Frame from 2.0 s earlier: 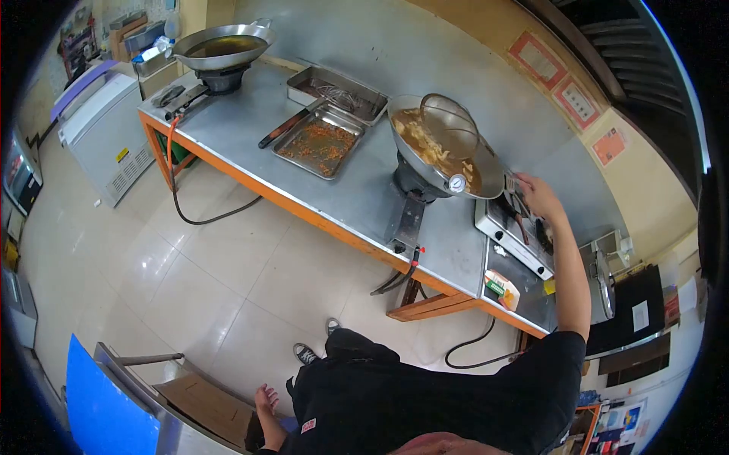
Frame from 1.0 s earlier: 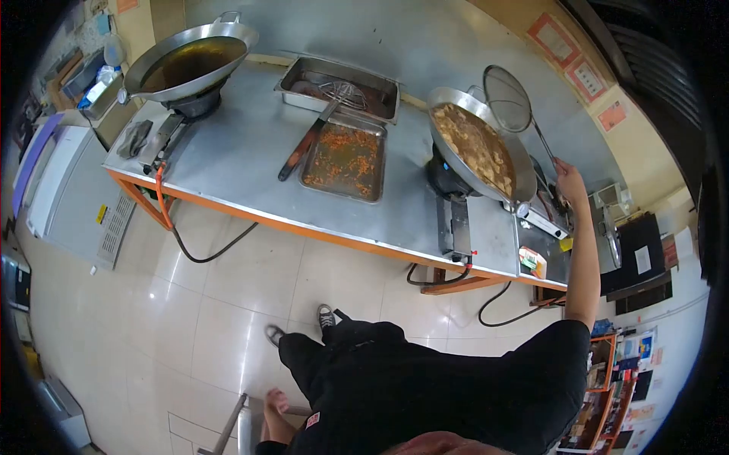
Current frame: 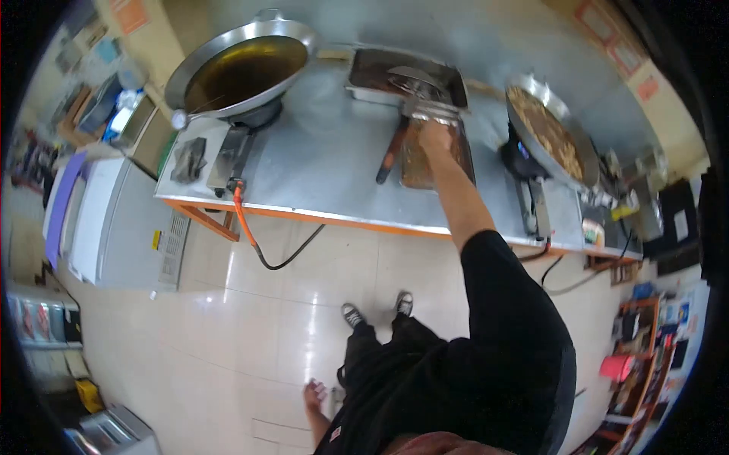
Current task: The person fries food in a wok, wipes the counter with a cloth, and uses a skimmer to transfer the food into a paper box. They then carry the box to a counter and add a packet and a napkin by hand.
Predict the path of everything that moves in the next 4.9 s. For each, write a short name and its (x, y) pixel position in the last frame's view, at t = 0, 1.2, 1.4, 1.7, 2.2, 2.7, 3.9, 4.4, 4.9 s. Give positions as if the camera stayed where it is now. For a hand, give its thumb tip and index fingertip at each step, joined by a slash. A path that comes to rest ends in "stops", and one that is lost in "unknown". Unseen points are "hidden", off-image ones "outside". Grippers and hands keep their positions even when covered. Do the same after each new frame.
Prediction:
round mesh skimmer: (417, 82) (488, 111) (488, 111) hidden hidden hidden hidden hidden hidden
paper box with nuggets: (593, 232) (593, 232) (593, 232) (594, 233) (609, 262) (624, 344) (639, 401) (638, 411) (641, 410)
left hand: (310, 381)/(315, 378) (579, 292)/(576, 289) (597, 262)/(590, 255) (595, 238)/(589, 240) (610, 267)/(605, 265) (622, 341)/(617, 342) (637, 405)/(635, 405) (636, 415)/(635, 413) (639, 414)/(640, 411)
right hand: (425, 127)/(433, 122) (568, 361)/(564, 358) (552, 368)/(551, 369) (560, 373)/(557, 373) (576, 352)/(573, 352) (622, 357)/(619, 354) (626, 416)/(624, 415) (602, 433)/(602, 433) (630, 426)/(630, 425)

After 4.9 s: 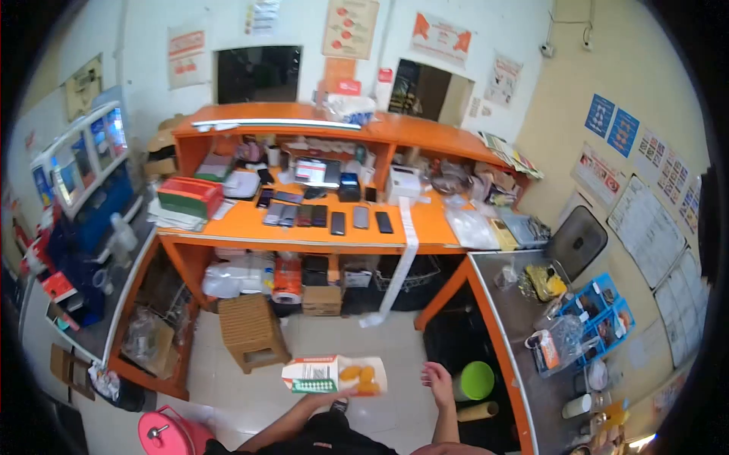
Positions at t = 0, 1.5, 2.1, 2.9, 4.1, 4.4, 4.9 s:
paper box with nuggets: (334, 377) (453, 207) (428, 245) (481, 261) stops
orange and green sauce packet: hidden hidden (520, 222) (519, 323) stops
left hand: (354, 388)/(347, 362) (473, 206)/(446, 193) (449, 248)/(430, 241) (490, 264)/(482, 258) (355, 115)/(349, 110) (352, 110)/(349, 110) (350, 110)/(348, 110)
right hand: (429, 370)/(425, 367) (501, 226)/(504, 226) (527, 212)/(526, 212) (542, 304)/(543, 304) (450, 187)/(448, 187) stops

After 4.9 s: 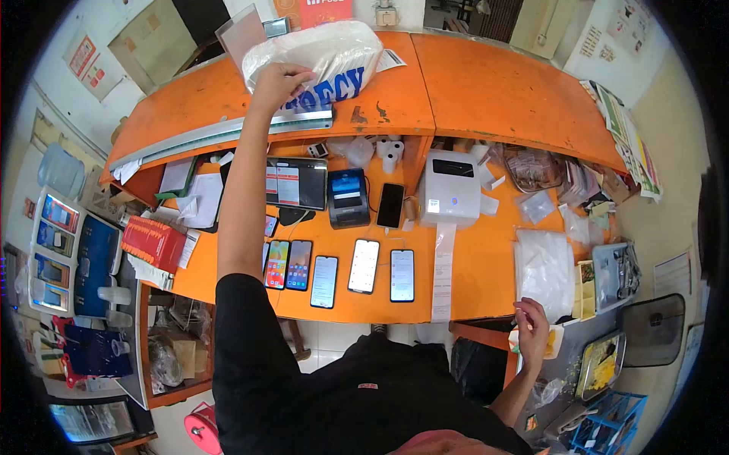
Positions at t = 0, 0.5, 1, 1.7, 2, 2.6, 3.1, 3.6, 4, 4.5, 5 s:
white paper napkin: (312, 77) (447, 222) (577, 370) (553, 336) (546, 336) (566, 341) (556, 337) (576, 340) (562, 333) (554, 339) (568, 337)
left hand: (310, 75)/(309, 73) (428, 223)/(427, 208) (539, 341)/(542, 334) (542, 336)/(539, 328) (542, 336)/(537, 331) (544, 337)/(538, 332) (543, 343)/(537, 336) (542, 344)/(536, 337) (542, 344)/(537, 341) stops
right hand: (522, 312)/(521, 306) (517, 325)/(524, 309) (573, 379)/(579, 377) (548, 347)/(548, 341) (543, 348)/(543, 345) (572, 347)/(571, 336) (560, 345)/(559, 335) (582, 352)/(582, 338) (555, 349)/(556, 336) (552, 347)/(552, 336) (570, 342)/(569, 332)

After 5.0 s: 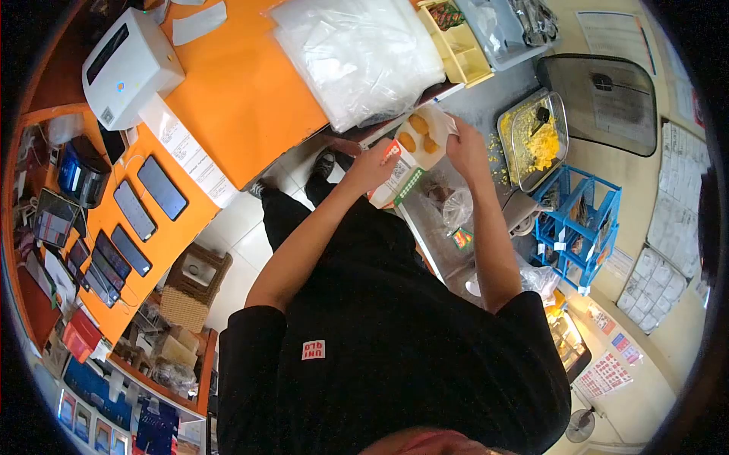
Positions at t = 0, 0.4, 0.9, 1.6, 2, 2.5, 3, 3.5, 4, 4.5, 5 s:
white paper napkin: (444, 127) (427, 127) (439, 127) (434, 134) (431, 136) (435, 134) (424, 143) (427, 138) (427, 132) (428, 120) (426, 145)
right hand: (451, 136)/(444, 117) (438, 134)/(427, 117) (459, 126)/(450, 111) (444, 150)/(439, 140) (437, 142)/(433, 137) (453, 138)/(454, 131) (423, 152)/(437, 135) (426, 146)/(444, 129) (420, 147)/(442, 130) (436, 123)/(442, 107) (436, 138)/(440, 130)

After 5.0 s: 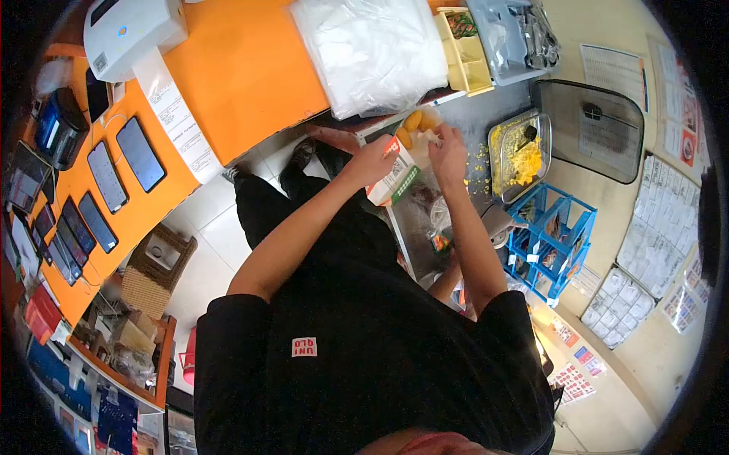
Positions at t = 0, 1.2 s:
right hand: (435, 139)/(440, 131) (417, 140)/(412, 133)

